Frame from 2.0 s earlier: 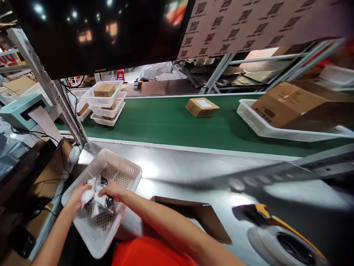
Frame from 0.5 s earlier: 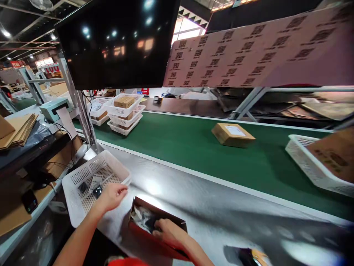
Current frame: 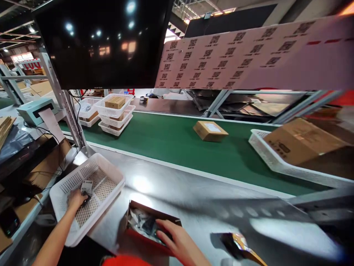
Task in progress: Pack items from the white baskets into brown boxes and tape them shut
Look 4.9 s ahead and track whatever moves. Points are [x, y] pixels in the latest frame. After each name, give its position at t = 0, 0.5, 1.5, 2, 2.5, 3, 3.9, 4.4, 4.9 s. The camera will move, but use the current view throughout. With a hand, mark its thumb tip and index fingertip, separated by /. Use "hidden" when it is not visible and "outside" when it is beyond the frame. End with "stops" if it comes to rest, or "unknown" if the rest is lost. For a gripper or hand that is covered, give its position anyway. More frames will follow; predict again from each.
small black bagged part: [86, 196] [80, 185] hidden hidden hidden hidden hidden hidden hidden
small brown cardboard box: [152, 229] [154, 226] [150, 223] [152, 229] [175, 247] [170, 249] [166, 248] [168, 247] [174, 247]
yellow tape dispenser with tape roll: [242, 250] [242, 250] [242, 250] outside [240, 264] [188, 251] [175, 241] [175, 242] outside
left hand: [87, 197]/[82, 196] [80, 186]/[78, 182] [145, 221]/[149, 213] [132, 221]/[143, 217] [156, 237]/[165, 226] [158, 223]/[166, 235] [133, 211]/[136, 215] [146, 208]/[145, 217] [152, 205]/[148, 220]
right hand: [158, 230]/[152, 221] [173, 226]/[166, 215] [161, 237]/[160, 233] outside/[269, 264] outside/[243, 256] outside/[193, 247] [190, 259]/[170, 237] [186, 256]/[170, 237] outside

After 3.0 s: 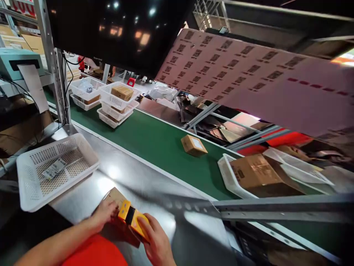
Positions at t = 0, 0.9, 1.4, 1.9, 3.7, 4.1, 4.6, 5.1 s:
small brown cardboard box: [121, 218] [118, 217] [120, 217] [124, 217] hidden [132, 206] stops
yellow tape dispenser with tape roll: [134, 220] [126, 212] [127, 213] outside hidden outside stops
printed shipping label: [54, 169] [54, 169] [54, 169] [54, 169] [66, 172] [85, 171] [123, 222] [124, 228]
left hand: [117, 199]/[121, 208] [100, 187]/[101, 191] [111, 186]/[109, 193] [118, 185]/[110, 195] [63, 179]/[64, 175] [82, 171]/[86, 170] [125, 203]/[122, 197] [129, 209]/[125, 210]
right hand: [149, 234]/[138, 219] [133, 226]/[124, 210] [131, 224]/[124, 210] outside unknown

